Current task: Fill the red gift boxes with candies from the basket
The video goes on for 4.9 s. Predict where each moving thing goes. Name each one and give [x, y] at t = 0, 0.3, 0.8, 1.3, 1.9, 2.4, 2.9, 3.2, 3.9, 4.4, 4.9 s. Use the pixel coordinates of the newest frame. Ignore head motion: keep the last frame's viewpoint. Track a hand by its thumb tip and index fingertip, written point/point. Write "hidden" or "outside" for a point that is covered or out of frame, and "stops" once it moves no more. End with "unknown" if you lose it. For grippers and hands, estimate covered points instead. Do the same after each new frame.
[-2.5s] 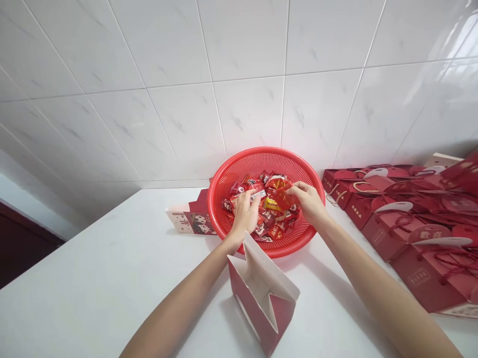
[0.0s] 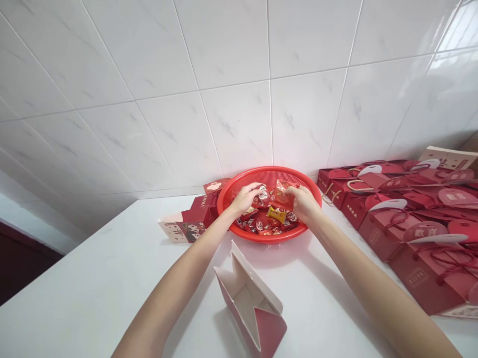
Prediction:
red gift box with oval window: [251, 301] [251, 301] [251, 301] [251, 301] [249, 306] [254, 255] [256, 260] [256, 261] [258, 260] [258, 262] [261, 263]
shiny orange-red snack packet: [285, 194] [284, 193] [282, 196] [275, 194] [298, 183] [286, 195] [267, 210] [268, 209] [263, 210] [249, 230] [254, 241]
dark red candy packet with white picture: [262, 195] [263, 195] [264, 194] [257, 191] [272, 180] [261, 202] [246, 224] [245, 223] hidden hidden hidden
left hand: [261, 190]/[266, 184] [263, 189]/[265, 182] [256, 193]/[264, 183] [253, 195]/[246, 179] [231, 270]/[235, 274] [243, 232]/[248, 225] [248, 243]/[244, 237] [249, 246]/[251, 235] [247, 247]/[254, 220] [248, 248]/[255, 230] [248, 252]/[257, 220]
right hand: [279, 188]/[289, 189] [278, 189]/[284, 187] [276, 190]/[282, 190] [271, 187]/[272, 187] [290, 175]/[287, 172] [279, 193]/[275, 186] [260, 213]/[259, 205] [260, 212]/[259, 205] [259, 212]/[256, 209] [250, 235]/[245, 227] [257, 237]/[263, 245]

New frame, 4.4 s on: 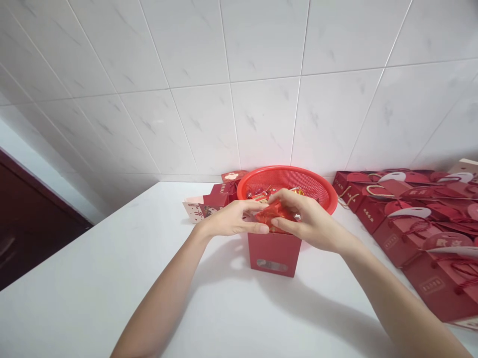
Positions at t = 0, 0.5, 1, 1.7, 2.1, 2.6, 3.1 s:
shiny orange-red snack packet: [274, 214] [279, 224] [283, 228] hidden hidden hidden hidden
left hand: [271, 230]/[275, 217] [271, 234]/[277, 209] [273, 236]/[278, 207] [274, 235]/[279, 208] [272, 239]/[278, 203] [268, 220]/[272, 224] [270, 217]/[280, 212]
right hand: [275, 218]/[271, 212] [283, 221]/[287, 228] [294, 227]/[296, 231] [280, 228]/[294, 242] [285, 212]/[285, 215] [297, 233]/[304, 229] [296, 223]/[312, 226]

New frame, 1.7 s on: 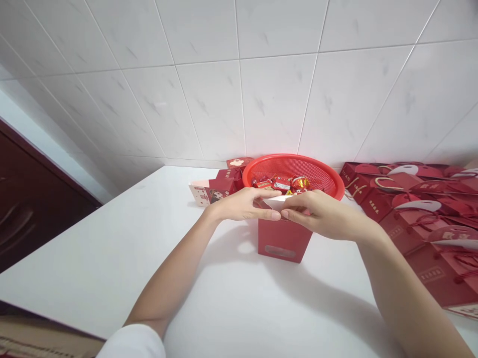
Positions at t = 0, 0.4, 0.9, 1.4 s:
left hand: [280, 219]/[285, 194] [278, 222]/[285, 189] [275, 204]/[278, 208] [276, 202]/[286, 198]
right hand: [287, 212]/[300, 225] [294, 196]/[292, 200] [303, 217]/[310, 214] [302, 208]/[318, 212]

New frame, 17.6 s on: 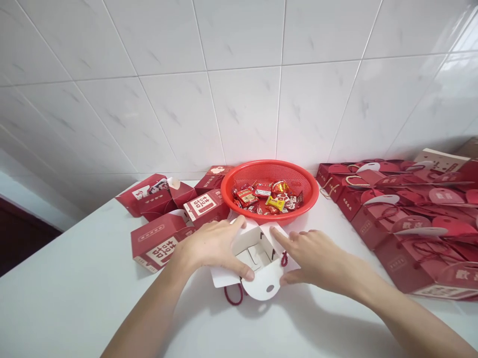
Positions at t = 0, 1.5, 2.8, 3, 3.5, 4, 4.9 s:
red gift box with rope handles: [254, 261] [253, 248] stops
left hand: [252, 282]/[243, 237] [258, 219]/[261, 206] [263, 201]/[275, 186] [265, 202]/[272, 186] [267, 195]/[273, 182] [266, 190]/[266, 173] [263, 186]/[265, 167]
right hand: [284, 280]/[275, 236] [286, 201]/[288, 209] [266, 198]/[267, 198] [268, 194]/[265, 193] [264, 185]/[272, 187] [272, 180]/[282, 179] [268, 181]/[270, 183]

